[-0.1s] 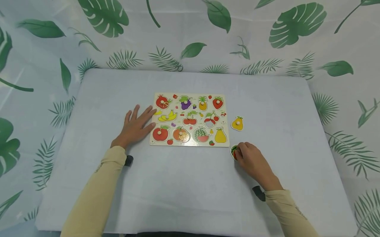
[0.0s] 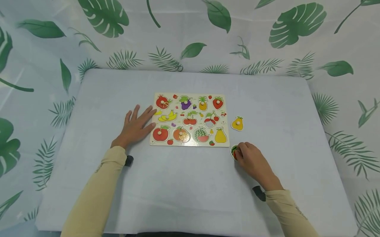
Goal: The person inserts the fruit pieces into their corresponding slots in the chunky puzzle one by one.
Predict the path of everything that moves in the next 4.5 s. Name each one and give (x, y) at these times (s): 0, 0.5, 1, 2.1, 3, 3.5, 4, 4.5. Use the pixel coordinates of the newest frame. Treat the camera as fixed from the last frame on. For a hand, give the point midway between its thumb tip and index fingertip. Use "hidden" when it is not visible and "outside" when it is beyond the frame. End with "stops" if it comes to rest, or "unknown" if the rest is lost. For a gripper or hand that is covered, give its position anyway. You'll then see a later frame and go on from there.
watermelon puzzle piece: (237, 153) (235, 147) (220, 137) (200, 136) stops
right hand: (243, 152) (241, 147) (226, 137) (205, 136) (205, 136) (205, 136) (219, 136) (240, 124)

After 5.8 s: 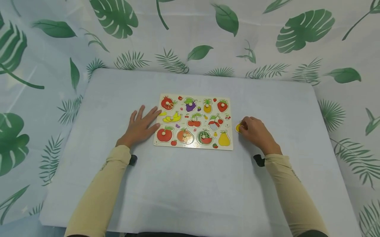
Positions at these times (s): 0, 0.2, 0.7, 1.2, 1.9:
yellow pear puzzle piece: (241, 128) (241, 127) (236, 130) (226, 137) (224, 139)
right hand: (247, 127) (248, 127) (242, 130) (232, 137) (229, 140)

